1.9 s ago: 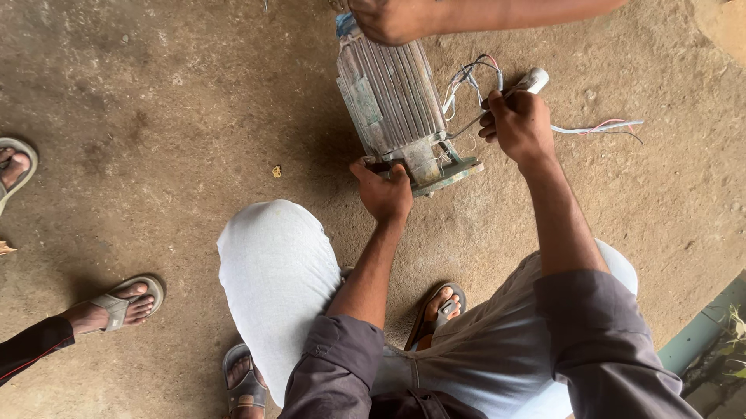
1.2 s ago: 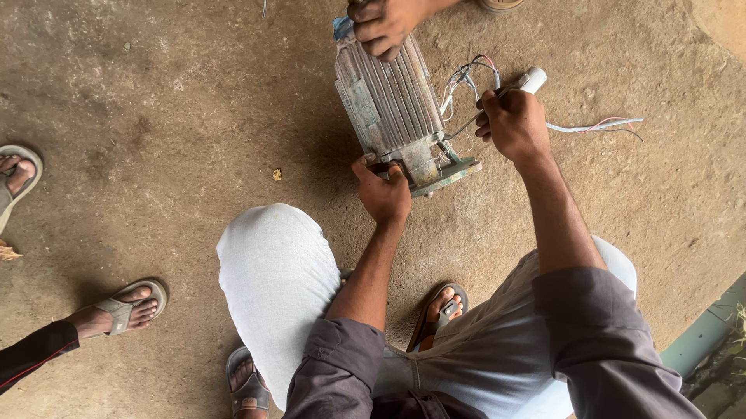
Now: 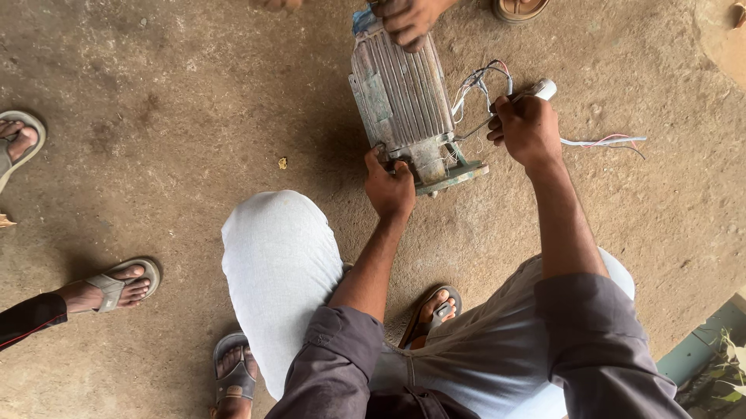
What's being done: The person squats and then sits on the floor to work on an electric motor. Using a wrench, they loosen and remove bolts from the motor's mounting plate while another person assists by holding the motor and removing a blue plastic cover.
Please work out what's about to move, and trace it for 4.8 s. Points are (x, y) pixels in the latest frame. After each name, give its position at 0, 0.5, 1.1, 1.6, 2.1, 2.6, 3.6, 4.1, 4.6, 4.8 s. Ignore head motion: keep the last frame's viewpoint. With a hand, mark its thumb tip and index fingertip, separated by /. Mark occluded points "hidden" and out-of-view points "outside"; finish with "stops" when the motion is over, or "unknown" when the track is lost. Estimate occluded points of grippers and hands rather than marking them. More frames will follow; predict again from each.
metal ring wrench: (495, 115) (498, 113) (508, 148) (506, 141) (516, 129) (452, 133) (481, 120) (516, 148) (512, 140) (520, 128)
right hand: (501, 98)/(494, 117) (504, 96)/(496, 114) (536, 132)/(518, 140) (529, 116)/(515, 126) (535, 108)/(519, 109) (442, 133)/(442, 142) (484, 115)/(475, 135) (558, 130)/(529, 139) (547, 116)/(522, 128) (554, 101)/(527, 112)

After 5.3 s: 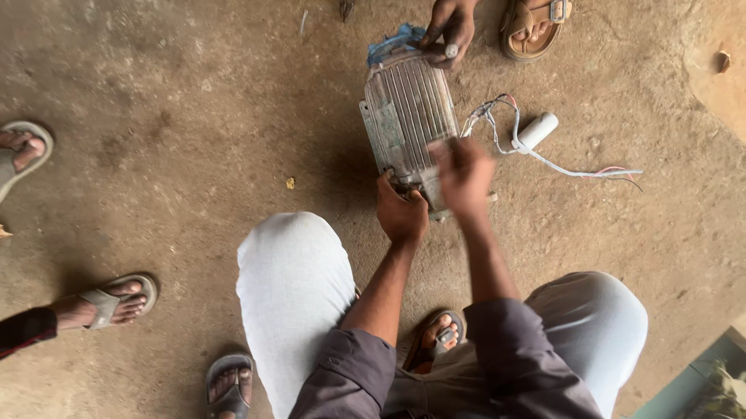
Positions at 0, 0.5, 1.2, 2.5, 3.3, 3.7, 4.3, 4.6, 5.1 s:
metal ring wrench: (446, 149) (518, 170) (523, 155) (514, 166) (521, 155) (419, 183) (420, 184) (440, 156) (477, 149)
left hand: (413, 189)/(390, 171) (413, 184)/(391, 172) (410, 188)/(391, 171) (410, 186)/(389, 170) (413, 189)/(391, 171) (415, 179)/(390, 173) (417, 179)/(397, 175) (421, 182)/(401, 173) (371, 185)/(362, 183)
right hand: (446, 144)/(444, 148) (554, 156)/(530, 164) (546, 140)/(523, 143) (550, 150)/(523, 158) (549, 140)/(524, 143) (418, 174)/(419, 169) (408, 186)/(410, 188) (432, 153)/(428, 160) (461, 157)/(467, 161)

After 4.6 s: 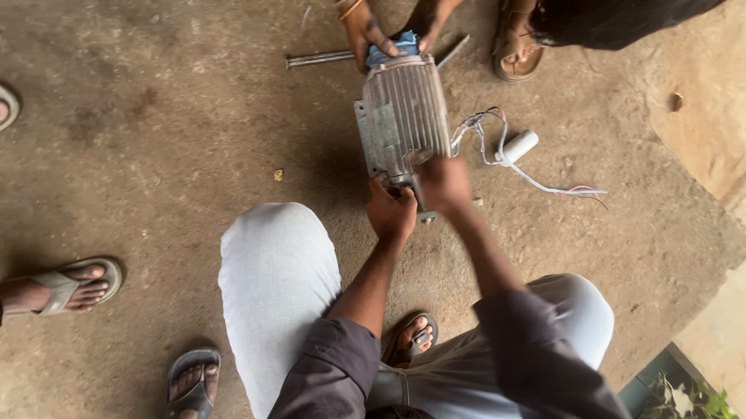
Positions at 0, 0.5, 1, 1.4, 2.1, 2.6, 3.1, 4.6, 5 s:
metal ring wrench: (427, 163) (460, 160) (449, 167) (454, 168) (452, 175) (526, 142) (495, 177) (432, 165) (500, 181)
left hand: (405, 187)/(386, 177) (356, 186)/(347, 184) (388, 177)/(367, 174) (400, 181)/(374, 178) (405, 185)/(379, 181) stops
right hand: (419, 159)/(415, 166) (444, 167)/(450, 172) (437, 175)/(440, 179) (439, 180)/(445, 182) (447, 180)/(452, 185) (530, 133)/(510, 143) (528, 162)/(516, 169) (439, 160)/(433, 164) (540, 170)/(520, 175)

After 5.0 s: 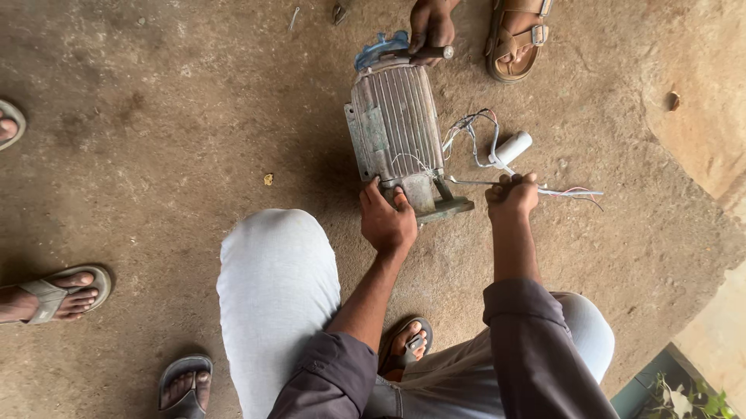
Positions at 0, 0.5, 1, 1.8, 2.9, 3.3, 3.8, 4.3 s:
metal ring wrench: (495, 183) (484, 181) (498, 166) (497, 184) (481, 176) (407, 189) (404, 189) (434, 185)
left hand: (397, 190)/(373, 181) (398, 190)/(374, 179) (398, 191)/(376, 178) (398, 191)/(376, 180) (399, 195)/(379, 182) (404, 193)/(376, 180) (411, 197)/(375, 181) (394, 194)/(377, 179)
right hand: (535, 171)/(516, 177) (513, 167)/(500, 172) (532, 149)/(511, 155) (534, 175)/(514, 180) (482, 152)/(469, 172) (394, 197)/(395, 190) (397, 190)/(396, 186) (420, 159)/(423, 182)

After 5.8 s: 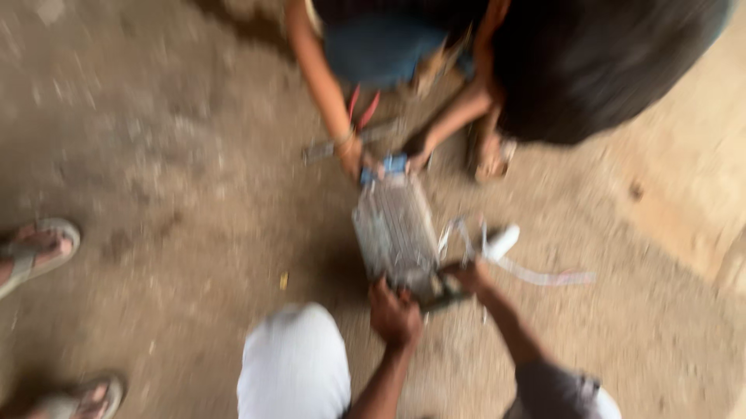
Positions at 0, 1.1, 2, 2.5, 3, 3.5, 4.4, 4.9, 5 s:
metal ring wrench: (455, 269) (447, 271) (439, 272) (444, 286) (453, 291) (434, 271) (455, 268) (500, 267) (502, 270)
left hand: (401, 288)/(382, 273) (398, 293)/(377, 279) (391, 292)/(369, 281) (388, 294)/(365, 283) (388, 295)/(366, 284) (386, 294)/(365, 284) (393, 295)/(372, 284) (404, 289)/(381, 279) (405, 288)/(381, 279)
right hand: (441, 270)/(431, 268) (433, 278)/(436, 277) (422, 280)/(427, 281) (423, 280)/(429, 286) (425, 283)/(428, 289) (422, 282)/(428, 283) (448, 268)/(444, 273) (524, 242)/(505, 260) (517, 249)/(505, 266)

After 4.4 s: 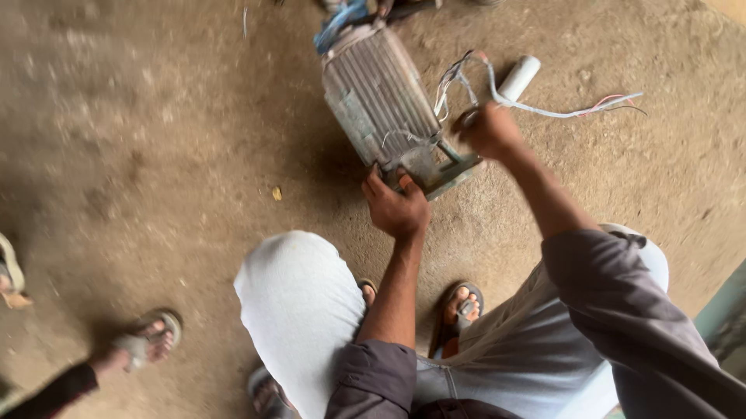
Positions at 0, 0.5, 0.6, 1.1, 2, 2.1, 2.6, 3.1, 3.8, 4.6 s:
metal ring wrench: (469, 121) (522, 106) (526, 110) (524, 112) (506, 107) (506, 108) (502, 108) (433, 149) (497, 106) (506, 108)
left hand: (400, 172)/(375, 166) (411, 162)/(383, 159) (412, 161)/(383, 158) (417, 161)/(387, 158) (413, 162)/(385, 158) stops
right hand: (459, 124)/(457, 130) (553, 65)/(529, 96) (544, 77)/(529, 102) (530, 89)/(526, 101) (506, 97)/(496, 102) (508, 97)/(498, 103) (504, 96)/(495, 101) (435, 149)/(437, 145) (503, 86)/(497, 90) (514, 93)/(504, 100)

